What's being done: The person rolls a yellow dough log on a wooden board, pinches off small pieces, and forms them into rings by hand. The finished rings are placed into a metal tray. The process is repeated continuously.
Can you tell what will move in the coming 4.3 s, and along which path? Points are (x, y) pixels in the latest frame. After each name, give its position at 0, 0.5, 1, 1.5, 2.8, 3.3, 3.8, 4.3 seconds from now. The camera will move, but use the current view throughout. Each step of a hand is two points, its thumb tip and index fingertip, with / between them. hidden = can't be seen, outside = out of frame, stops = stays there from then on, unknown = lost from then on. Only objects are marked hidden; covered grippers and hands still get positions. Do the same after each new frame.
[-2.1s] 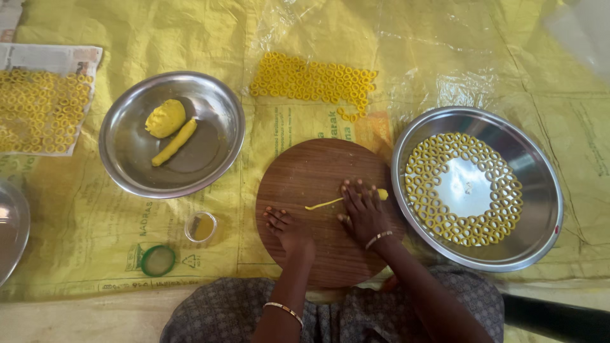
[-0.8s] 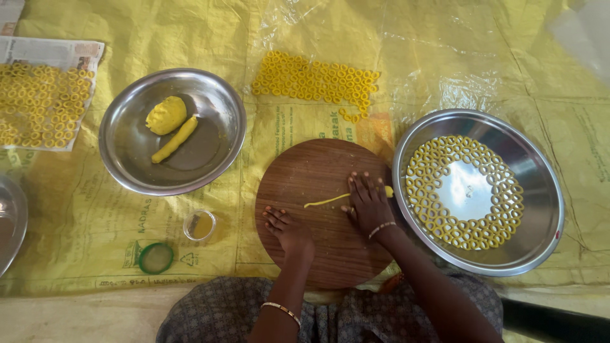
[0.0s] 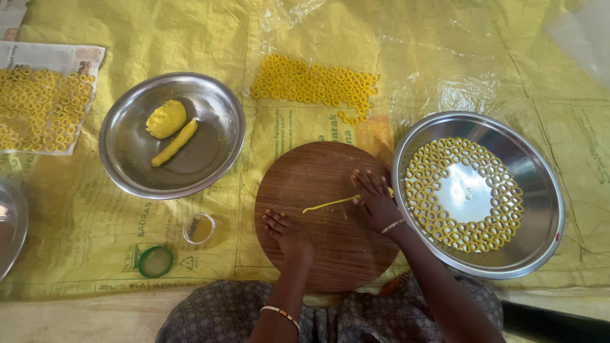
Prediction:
tapered yellow dough log: (356, 198) (373, 195) (371, 197) (368, 196) (359, 201) stops
left hand: (301, 243)/(280, 219) (298, 244)/(278, 219) (296, 243)/(276, 216) (293, 246)/(274, 222) (296, 221)/(298, 218) (316, 213)/(315, 219) (317, 212)/(314, 212) (320, 214)/(317, 213)
right hand: (355, 201)/(353, 176) (346, 222)/(345, 194) (345, 224)/(344, 198) (339, 224)/(337, 197) (334, 219)/(329, 214) (326, 226)/(323, 219) (335, 216)/(330, 213) (333, 213)/(327, 212)

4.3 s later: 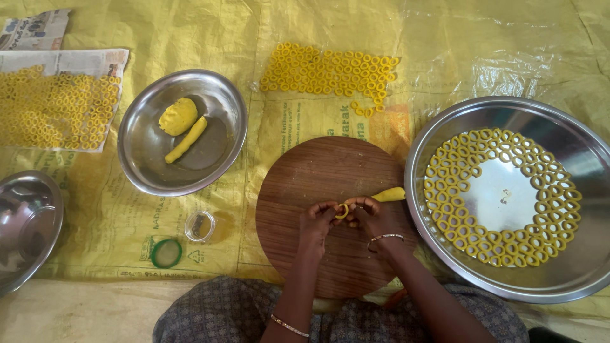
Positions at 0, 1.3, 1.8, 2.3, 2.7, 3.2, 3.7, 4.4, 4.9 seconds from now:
tapered yellow dough log: (383, 196) (384, 197) (382, 196) (384, 196) (383, 194) (387, 194) (377, 197) (368, 200) (359, 213)
small yellow dough ring: (341, 211) (339, 215) (326, 211) (328, 205) (327, 201) (318, 202) (313, 203) (314, 198) (314, 198)
left hand: (338, 206)/(337, 205) (334, 213)/(332, 202) (323, 211)/(327, 204) (325, 203)/(327, 198) (323, 198)/(327, 196) (315, 200)/(315, 197) (308, 203)/(308, 191) (334, 212)/(338, 205) (329, 222)/(327, 210)
right hand: (353, 206)/(347, 204) (359, 216)/(341, 196) (343, 219)/(339, 210) (342, 211)/(339, 201) (339, 209)/(338, 200) (351, 203)/(347, 193) (390, 198)/(382, 182) (390, 204)/(378, 191) (374, 219)/(364, 197)

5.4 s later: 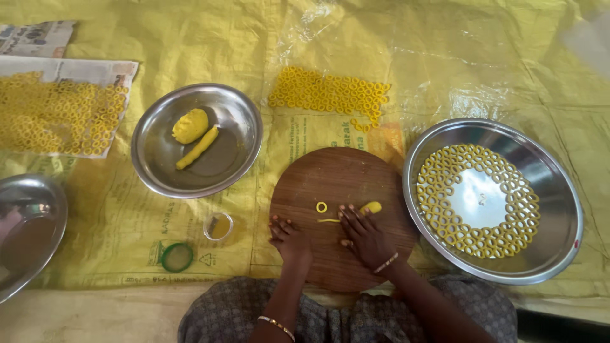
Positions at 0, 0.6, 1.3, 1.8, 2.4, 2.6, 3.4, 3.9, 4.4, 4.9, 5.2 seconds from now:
tapered yellow dough log: (364, 211) (358, 207) (362, 201) (362, 209) (362, 203) (364, 200) (369, 203) (361, 202) (374, 198) (386, 222) (373, 225)
left hand: (305, 239)/(287, 218) (307, 239)/(296, 222) (306, 242)/(286, 215) (301, 228)/(286, 215) (300, 238)/(284, 215) (300, 238)/(283, 213) (300, 240)/(283, 218) (288, 232)/(287, 235) (317, 224)/(315, 218) (331, 217)/(328, 216) (298, 221)/(299, 219)
right hand: (341, 242)/(341, 211) (339, 238)/(345, 208) (337, 223)/(343, 193) (343, 235)/(347, 204) (340, 230)/(345, 199) (339, 227)/(345, 195) (349, 238)/(354, 208) (367, 208)/(360, 201) (343, 217)/(336, 213) (349, 231)/(347, 218) (342, 236)/(337, 231)

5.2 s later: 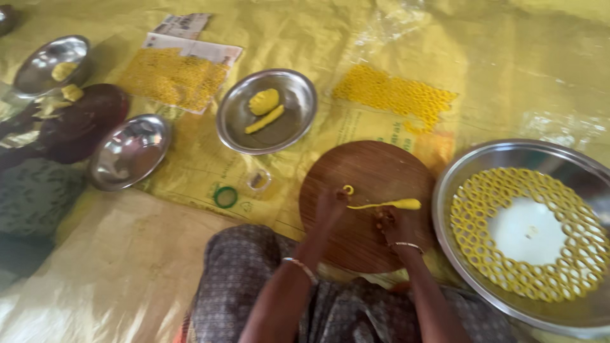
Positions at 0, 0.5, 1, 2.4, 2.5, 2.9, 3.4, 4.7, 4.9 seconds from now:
tapered yellow dough log: (400, 204) (400, 204) (400, 204) (400, 204) (400, 204) (400, 204) (400, 204) (414, 174) (415, 176)
left hand: (346, 197)/(348, 196) (202, 252)/(212, 269) (281, 236)/(278, 233) (219, 196)/(224, 197) (214, 184)/(220, 184) (353, 258)/(360, 260) (370, 275)/(366, 273) (398, 193)/(396, 195) (397, 190)/(396, 193)
right hand: (383, 219)/(380, 214) (377, 217)/(372, 212) (371, 218)/(364, 217) (406, 213)/(401, 211) (400, 210)/(396, 210) (413, 226)/(410, 225) (407, 228)/(404, 226) (395, 204)/(403, 195) (390, 205)/(398, 201)

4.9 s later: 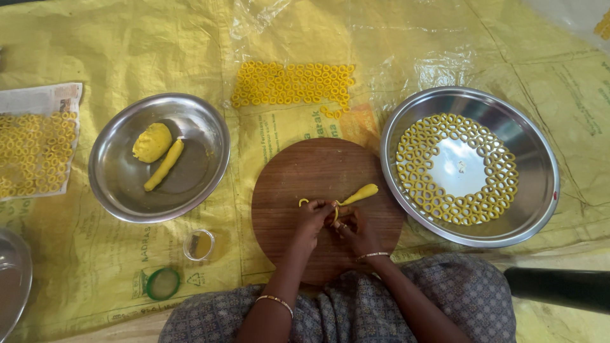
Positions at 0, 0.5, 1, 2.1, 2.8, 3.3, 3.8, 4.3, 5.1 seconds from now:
right hand: (337, 224)/(341, 215) (343, 226)/(341, 220) (356, 214)/(350, 211) (352, 204)/(350, 202) (348, 211)/(349, 206) (346, 214)/(347, 198) (345, 216)/(339, 197) (344, 216)/(340, 201) (343, 217)/(339, 205)

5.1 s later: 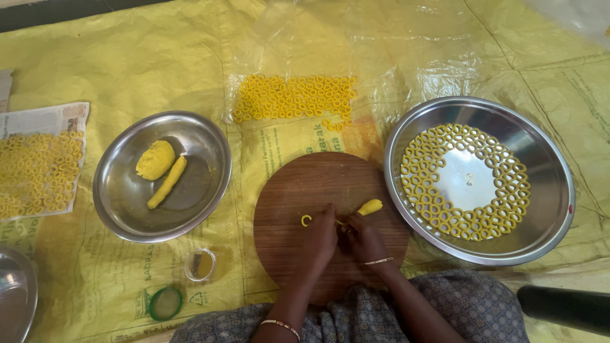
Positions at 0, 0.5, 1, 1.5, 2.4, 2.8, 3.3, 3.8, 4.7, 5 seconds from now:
left hand: (330, 226)/(332, 208) (326, 217)/(329, 207) (334, 207)/(334, 203) (336, 210)/(337, 206) stops
right hand: (346, 231)/(342, 218) (344, 231)/(341, 222) (350, 218)/(345, 212) (349, 216)/(344, 213) (348, 217)/(342, 214) (348, 217)/(342, 213) (348, 217)/(342, 214) (351, 215)/(344, 212) (350, 216)/(344, 214) (344, 220)/(342, 216)

